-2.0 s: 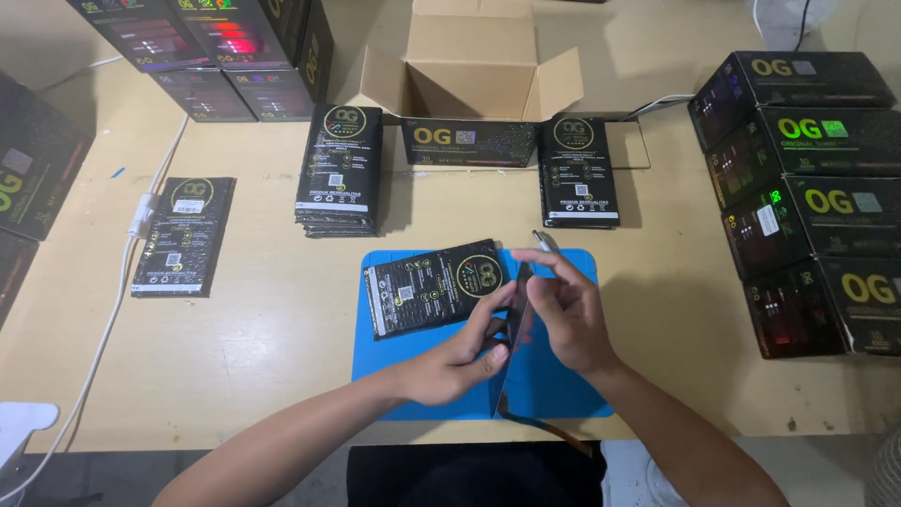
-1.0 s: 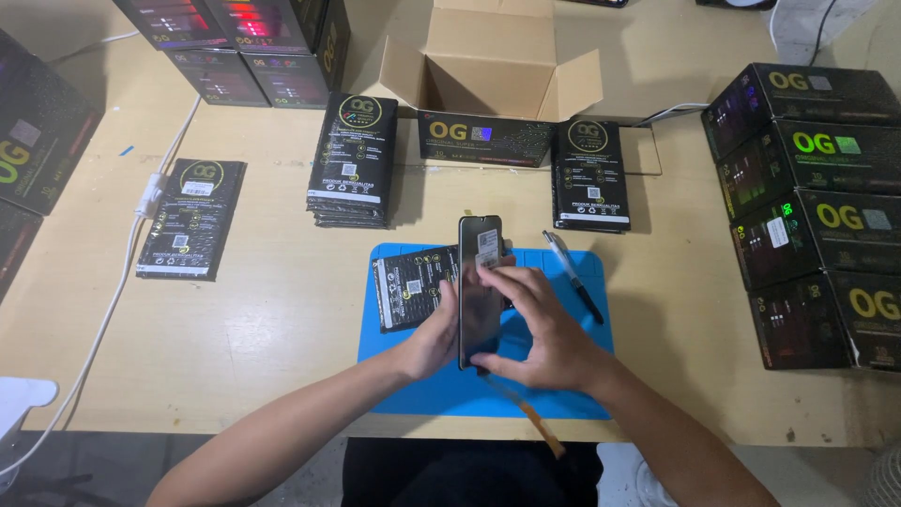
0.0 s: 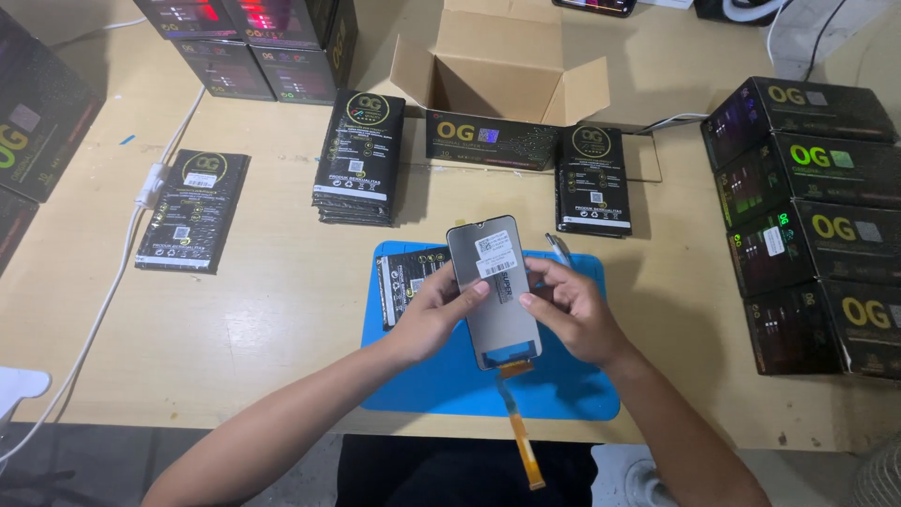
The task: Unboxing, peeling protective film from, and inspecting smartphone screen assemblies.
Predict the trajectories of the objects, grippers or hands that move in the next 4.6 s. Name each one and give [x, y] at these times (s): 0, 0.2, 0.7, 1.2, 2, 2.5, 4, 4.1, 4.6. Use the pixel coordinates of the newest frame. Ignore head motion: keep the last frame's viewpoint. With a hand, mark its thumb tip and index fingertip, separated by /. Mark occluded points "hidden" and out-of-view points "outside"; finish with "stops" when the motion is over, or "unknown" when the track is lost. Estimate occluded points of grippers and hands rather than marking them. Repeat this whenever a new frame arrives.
phone screen assembly with orange flex cable: [494, 292] [494, 301] [470, 278] [481, 294] [504, 311] stops
silver and black pen: [560, 252] [560, 252] [560, 252] [567, 258] [548, 269] [541, 266] [544, 263] stops
left hand: [492, 280]/[505, 279] [482, 266]/[487, 273] [449, 261]/[438, 236] [453, 275]/[441, 259] [470, 293]/[452, 265] stops
right hand: [518, 296]/[510, 259] [521, 298]/[508, 267] [576, 299]/[601, 268] [582, 289]/[583, 266] [498, 271]/[517, 280] [496, 265]/[512, 277] [497, 262]/[512, 274] stops

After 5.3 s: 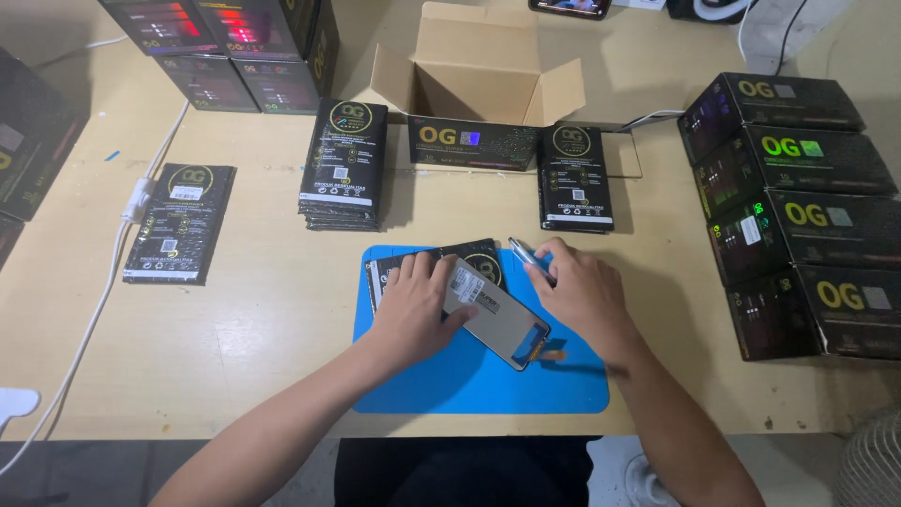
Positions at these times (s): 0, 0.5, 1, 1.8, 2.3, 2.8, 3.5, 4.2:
phone screen assembly with orange flex cable: [494, 313] [497, 303] [547, 279] [566, 216] [563, 218] [533, 235] hidden hidden
black OG bubble pouch: [438, 282] [438, 282] [439, 282] [446, 287] [445, 299] [441, 292] [483, 276] [345, 151]
silver and black pen: [535, 265] [545, 275] [558, 289] stops
left hand: [470, 314]/[453, 261] [480, 305]/[467, 274] [494, 331]/[466, 245] [493, 337]/[456, 227] [484, 320]/[468, 236] [486, 314]/[458, 221] [467, 296]/[471, 219] [339, 177]/[292, 127]
right hand: [534, 267]/[543, 258] [505, 284]/[497, 239] [564, 252]/[565, 200] [596, 229]/[647, 189] [595, 236]/[649, 192] [562, 252]/[603, 200] [535, 265]/[538, 224] [634, 214]/[628, 203]

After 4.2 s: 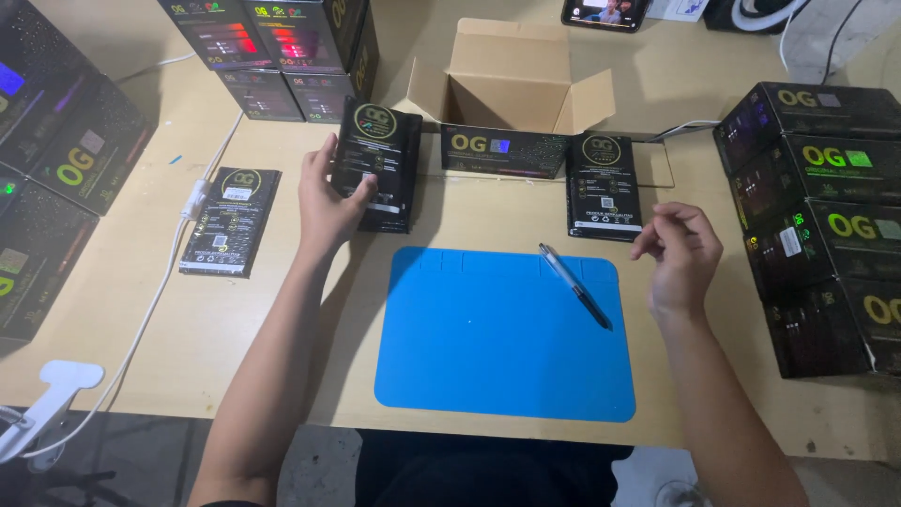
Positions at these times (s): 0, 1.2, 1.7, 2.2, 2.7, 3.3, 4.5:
black OG bubble pouch: [602, 183] [604, 174] [474, 280] [473, 269] [470, 264] [450, 296] [450, 296]
phone screen assembly with OG-printed film: hidden hidden hidden hidden [563, 246] [555, 241] [500, 250]
left hand: [372, 181]/[330, 135] [496, 288]/[489, 230] [486, 318]/[474, 223] [487, 300]/[502, 234] [488, 328]/[494, 224] [492, 279]/[495, 252] [476, 288]/[490, 266]
right hand: [659, 221]/[653, 210] [619, 242]/[641, 231] [492, 326]/[499, 297] [536, 287]/[532, 289] [617, 226]/[596, 236] [621, 231]/[610, 214] [568, 251]/[574, 246]

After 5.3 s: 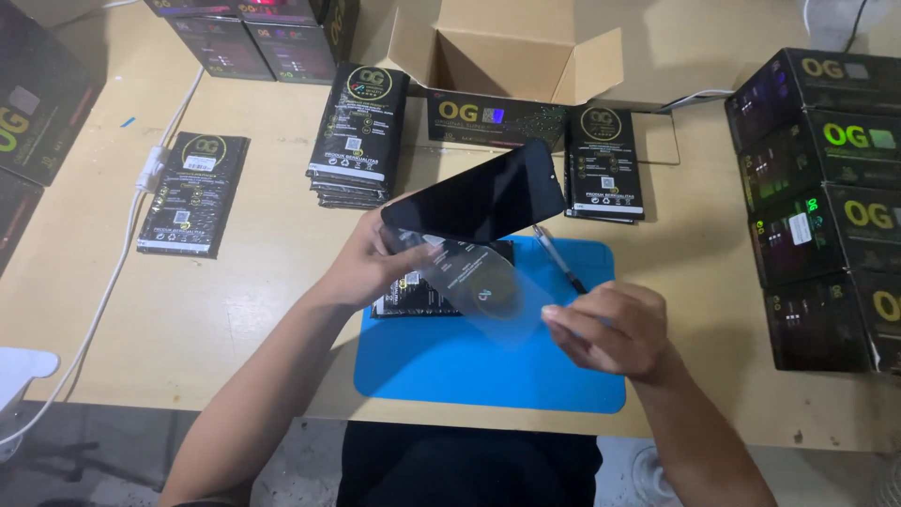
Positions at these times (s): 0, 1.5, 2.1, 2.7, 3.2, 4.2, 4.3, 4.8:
phone screen assembly with OG-printed film: [474, 200] [471, 262] [476, 248] [492, 282] [483, 282] [500, 273] [500, 273] [499, 249]
left hand: [441, 250]/[452, 220] [415, 282]/[448, 228] [448, 270]/[463, 247] [433, 257]/[447, 269] [433, 232]/[448, 237] [449, 247]/[458, 285] [443, 253]/[457, 275] [452, 228]/[472, 250]
right hand: [548, 317]/[546, 311] [558, 313]/[552, 320] [561, 266]/[564, 272] [589, 252]/[588, 266] [576, 284]/[581, 298] [598, 246]/[594, 255] [601, 245]/[597, 257] [596, 234]/[594, 247]

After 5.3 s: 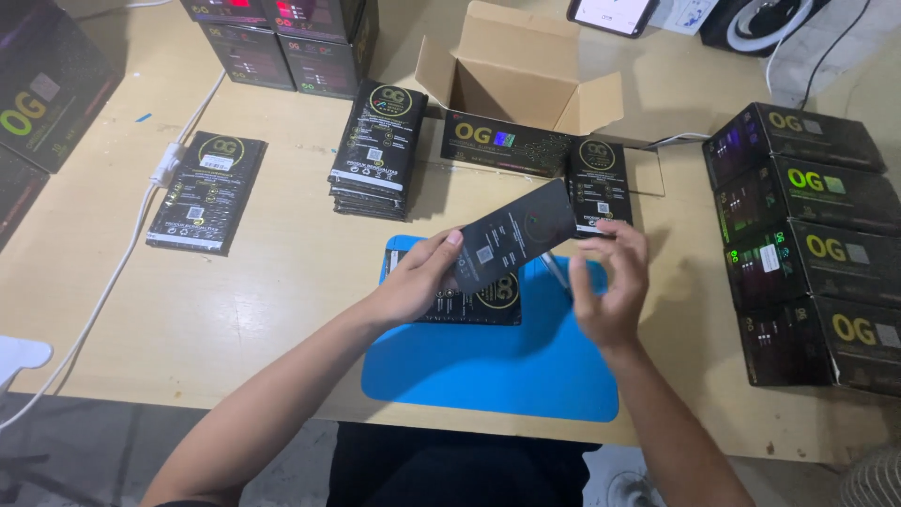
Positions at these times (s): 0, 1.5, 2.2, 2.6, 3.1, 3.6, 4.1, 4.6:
phone screen assembly with OG-printed film: [511, 237] [519, 237] [524, 289] [533, 297] [508, 312] [509, 311] [516, 313] [518, 313]
left hand: [469, 230]/[497, 241] [471, 241]/[505, 232] [522, 298]/[523, 304] [504, 273]/[516, 316] [497, 287]/[496, 319] [497, 284]/[495, 310] [514, 281]/[526, 291] [497, 269]/[505, 309]
right hand: [573, 256]/[578, 248] [586, 241]/[579, 204] [535, 277]/[553, 244] [546, 280]/[554, 246] [521, 296]/[523, 294] [522, 291]/[527, 304] [518, 293]/[526, 311] [527, 277]/[517, 279]

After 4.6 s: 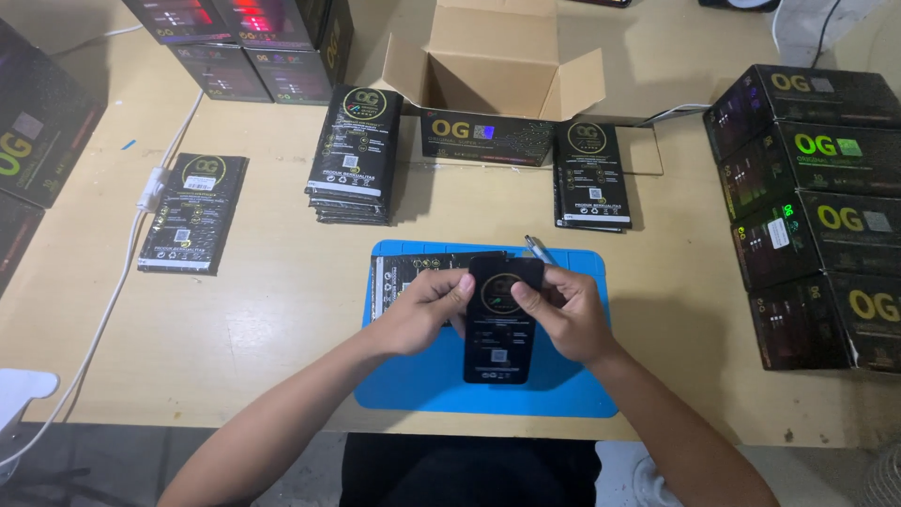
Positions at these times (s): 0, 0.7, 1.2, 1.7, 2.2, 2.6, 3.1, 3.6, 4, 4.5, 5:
phone screen assembly with OG-printed film: [503, 318] [493, 282] [484, 275] [477, 269] [479, 271] [489, 308] [493, 274] [487, 254] [512, 230] stops
left hand: [476, 275]/[489, 315] [460, 262]/[480, 278] [449, 258]/[473, 268] [440, 251]/[467, 252] [438, 243]/[468, 250] [460, 261]/[492, 287] [434, 244]/[476, 268] [493, 305]/[485, 255] [514, 317]/[510, 313] [508, 315]/[521, 329] [506, 308]/[508, 317]
right hand: [511, 280]/[501, 282] [510, 273]/[495, 276] [507, 288]/[498, 293] [500, 293]/[485, 287] [519, 286]/[493, 284] [499, 329]/[459, 305] [494, 317]/[477, 309] [505, 304]/[503, 304] [515, 294]/[511, 289] [516, 283]/[513, 286] [517, 279]/[520, 289]

